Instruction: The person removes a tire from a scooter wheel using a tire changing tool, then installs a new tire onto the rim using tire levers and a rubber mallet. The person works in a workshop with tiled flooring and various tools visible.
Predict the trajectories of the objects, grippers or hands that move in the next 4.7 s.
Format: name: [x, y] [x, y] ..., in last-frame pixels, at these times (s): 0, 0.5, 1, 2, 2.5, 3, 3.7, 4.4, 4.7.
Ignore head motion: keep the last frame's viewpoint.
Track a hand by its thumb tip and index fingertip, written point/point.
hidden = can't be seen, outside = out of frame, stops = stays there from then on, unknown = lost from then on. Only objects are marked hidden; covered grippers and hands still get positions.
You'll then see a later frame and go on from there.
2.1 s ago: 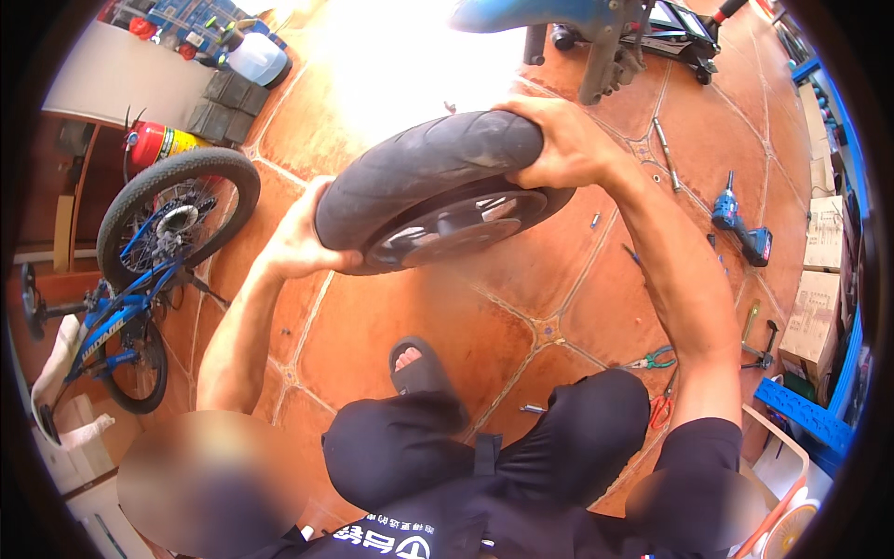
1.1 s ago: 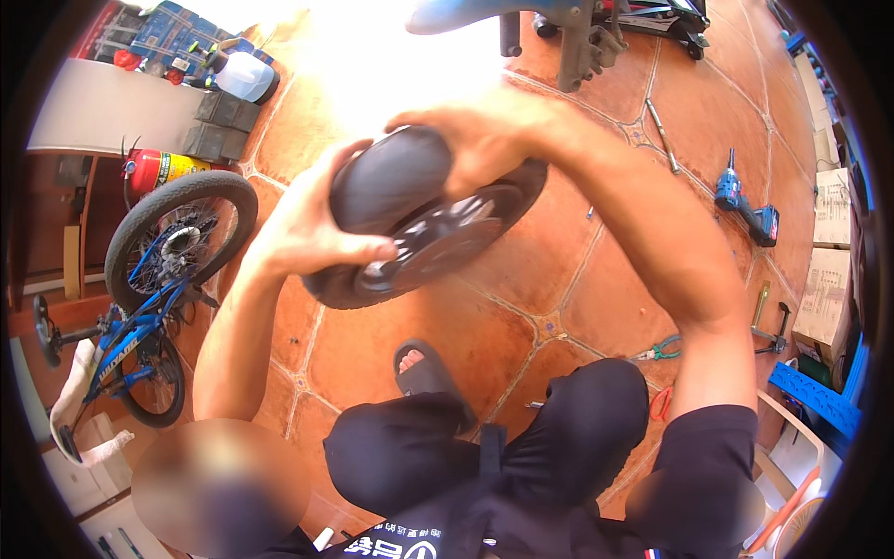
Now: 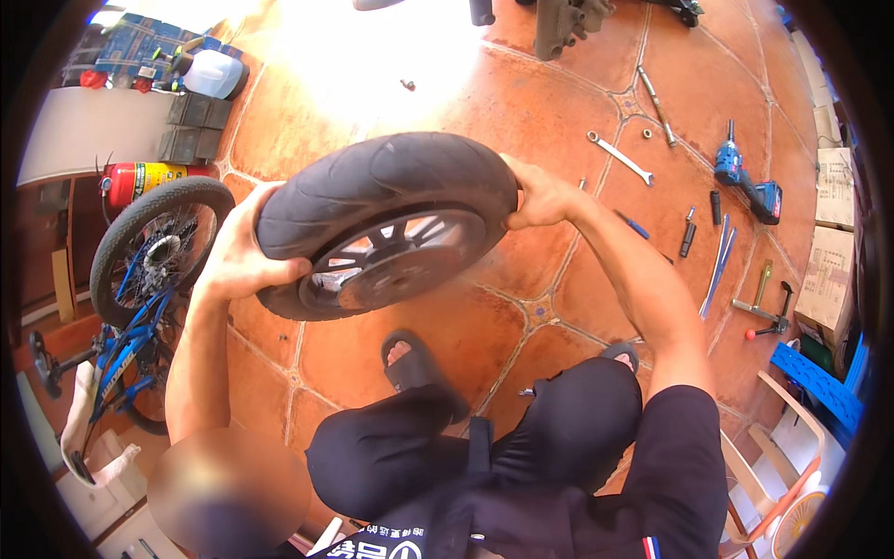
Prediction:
scooter wheel with black tire and brake disc: [388, 228] [440, 226] [469, 243] [485, 253] [515, 251] stops
flat steel tire lever: [722, 266] hidden hidden [714, 275] [712, 250] [556, 245] [513, 156] [554, 96] [582, 82]
flat steel tire lever: [717, 260] [717, 260] [717, 260] [717, 260] [717, 260] [717, 260] [718, 281] [670, 256] [676, 154]
left hand: [305, 264]/[299, 189] [342, 241]/[345, 190] [387, 217]/[380, 212] [408, 225]/[390, 219] [435, 227]/[418, 217] [533, 293]/[542, 282] [408, 225]/[405, 231] [436, 164]/[433, 175] [429, 143]/[421, 152]
right hand: [509, 222]/[480, 155] [542, 178]/[512, 144] [522, 171]/[516, 153] [704, 306]/[705, 306] [673, 286]/[669, 278] [588, 233]/[576, 209] [702, 313]/[713, 316] [696, 305]/[684, 282] [660, 204]/[642, 206]

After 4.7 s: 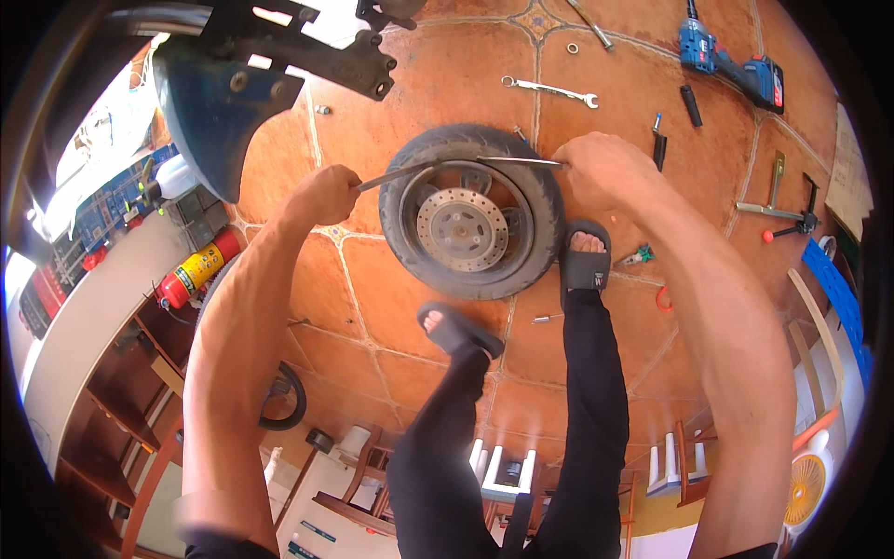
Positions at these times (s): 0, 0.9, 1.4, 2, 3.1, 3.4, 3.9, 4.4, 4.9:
scooter wheel with black tire and brake disc: [471, 214] [471, 214] [471, 214] [471, 214] [461, 248] stops
flat steel tire lever: [384, 177] [391, 175] hidden hidden [399, 174] [395, 180] [406, 175] [389, 222] [399, 256]
flat steel tire lever: [538, 162] [571, 158] [558, 148] [568, 162] [492, 188] [493, 188] [493, 186] [499, 188] [501, 184]
left hand: [353, 191]/[355, 194] [357, 190]/[356, 187] [420, 126]/[414, 129] [424, 134]/[420, 132] [390, 170]/[370, 163] [395, 186]/[371, 184] [408, 180]/[387, 178] [405, 226]/[384, 227] [415, 246]/[410, 258]
right hand: [574, 174]/[561, 171] [614, 172]/[611, 172] [597, 158]/[591, 154] [598, 179]/[594, 174] [520, 233]/[523, 209] [520, 234]/[523, 209] [519, 229]/[523, 205] stops

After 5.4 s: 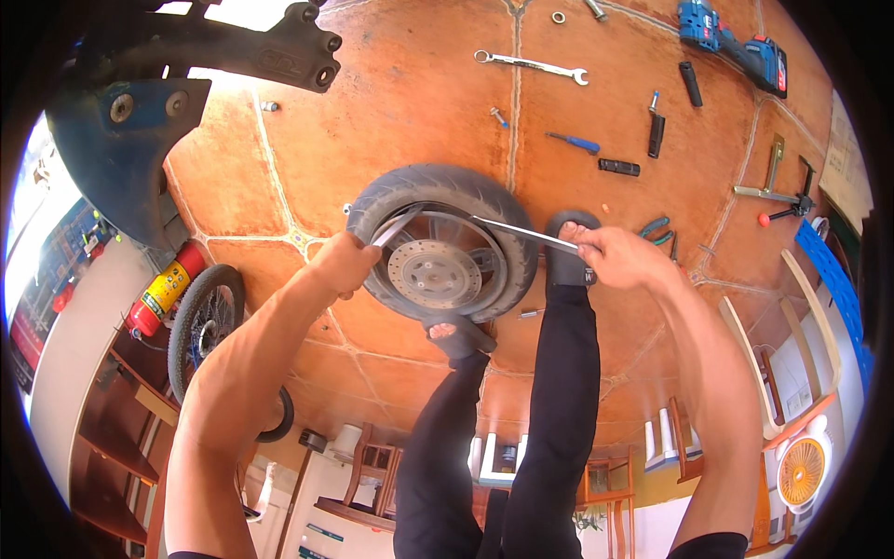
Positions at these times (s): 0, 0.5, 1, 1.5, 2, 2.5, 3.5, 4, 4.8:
flat steel tire lever: [383, 238] [377, 238] [379, 235] [387, 255] [394, 267] [439, 261] [407, 254] [394, 243] [384, 245]
flat steel tire lever: [538, 236] [558, 225] [511, 236] [505, 275] [504, 276] [512, 271] [511, 259] [650, 213] [564, 270]
left hand: [378, 251]/[370, 266] [373, 250]/[363, 263] [372, 248]/[362, 263] [383, 272]/[369, 281] [395, 281]/[383, 286] [447, 283]/[444, 290] [415, 265]/[376, 253] [402, 257]/[376, 255] [395, 257]/[372, 254]
right hand: [583, 252]/[580, 253] [611, 246]/[613, 235] [557, 257]/[559, 246] [515, 307]/[510, 310] [518, 293]/[514, 296] [533, 285]/[532, 284] [520, 303]/[525, 304] [670, 273]/[675, 274] [614, 292]/[609, 286]

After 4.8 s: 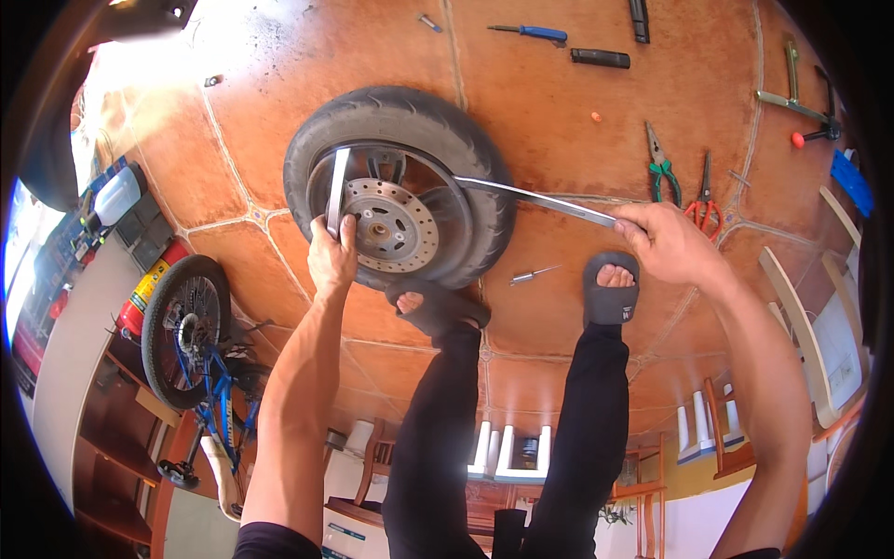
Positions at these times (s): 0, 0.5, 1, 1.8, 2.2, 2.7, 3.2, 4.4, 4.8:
scooter wheel with black tire and brake disc: [400, 191] [401, 193] [400, 191] [402, 191] [406, 189] [400, 194] [393, 194] [391, 173] [388, 182]
flat steel tire lever: [335, 204] [335, 187] [342, 185] hidden hidden hidden [394, 239] stops
flat steel tire lever: [552, 203] [554, 189] [549, 207] [528, 206] [469, 269] [449, 266] [542, 308] [520, 176] [489, 143]
left hand: [348, 217]/[327, 218] [311, 201]/[283, 203] [349, 200]/[285, 178] [376, 169]/[291, 131] [392, 171]/[308, 121] [402, 176]/[311, 119] [395, 156]/[311, 107] [337, 250]/[305, 215] [359, 112]/[324, 76]
right hand: [626, 227]/[619, 222] [634, 201]/[610, 192] [625, 239]/[589, 213] [592, 246]/[575, 225] [479, 331]/[470, 338] [426, 295]/[435, 295] [537, 347]/[548, 344] [569, 223]/[562, 195] [568, 170]/[552, 154]

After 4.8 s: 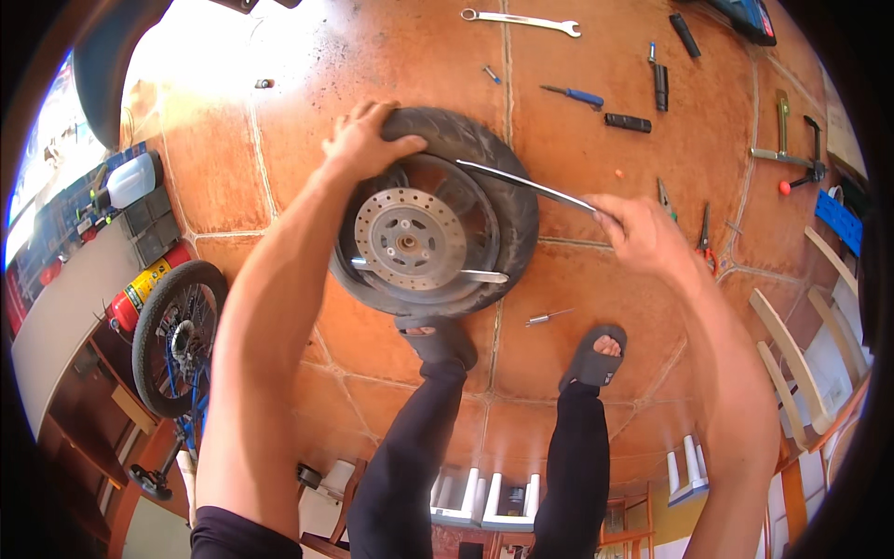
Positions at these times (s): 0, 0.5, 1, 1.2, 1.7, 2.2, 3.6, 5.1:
scooter wheel with black tire and brake disc: [433, 214] [429, 213] [432, 212] [423, 216] [425, 216] [430, 211] [429, 213] [411, 223]
flat steel tire lever: [541, 189] [459, 101] [456, 108] [455, 110] [445, 129] [435, 151] [579, 201] [571, 304]
left hand: [418, 142]/[388, 101] [433, 145]/[407, 115] [436, 141]/[415, 114] [423, 144]/[402, 118] [431, 141]/[411, 113] [442, 136]/[419, 108] [471, 162]/[465, 115] [472, 191]/[473, 131]
right hand: [606, 219]/[592, 204] [512, 78]/[517, 86] [475, 78]/[484, 85] [503, 92]/[510, 94] [491, 142]/[491, 148] [445, 194]/[476, 204] [652, 212]/[643, 212] [614, 349]/[609, 339]

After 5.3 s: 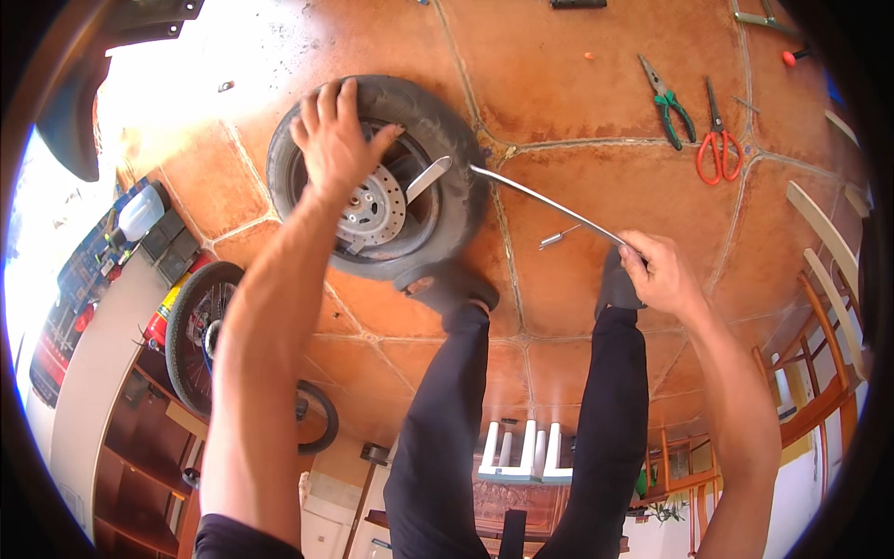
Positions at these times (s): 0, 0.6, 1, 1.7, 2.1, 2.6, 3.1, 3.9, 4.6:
scooter wheel with black tire and brake disc: [379, 179] [378, 175] [378, 175] [377, 179] [379, 178] [382, 174] [381, 173] [379, 170] [419, 168]
flat steel tire lever: [402, 198] [412, 230] [562, 244] [618, 182] stops
flat steel tire lever: [559, 207] [613, 221] [658, 198] [551, 214] [509, 216] [386, 227] [400, 235] [509, 272] [605, 197]
left hand: [401, 138]/[367, 92] [445, 227]/[443, 206] [605, 258]/[616, 237] [431, 142]/[443, 90] [432, 146]/[444, 94] [427, 157]/[451, 94] [408, 133]/[365, 99] [434, 118]/[413, 134] [400, 71]/[410, 91]
right hand: [626, 253]/[620, 245] [661, 289]/[654, 273] [699, 281]/[694, 268] [625, 269]/[615, 247] [565, 265]/[557, 252] [331, 260]/[336, 261] [373, 240]/[367, 254] [515, 319]/[521, 314] [604, 251]/[609, 243]

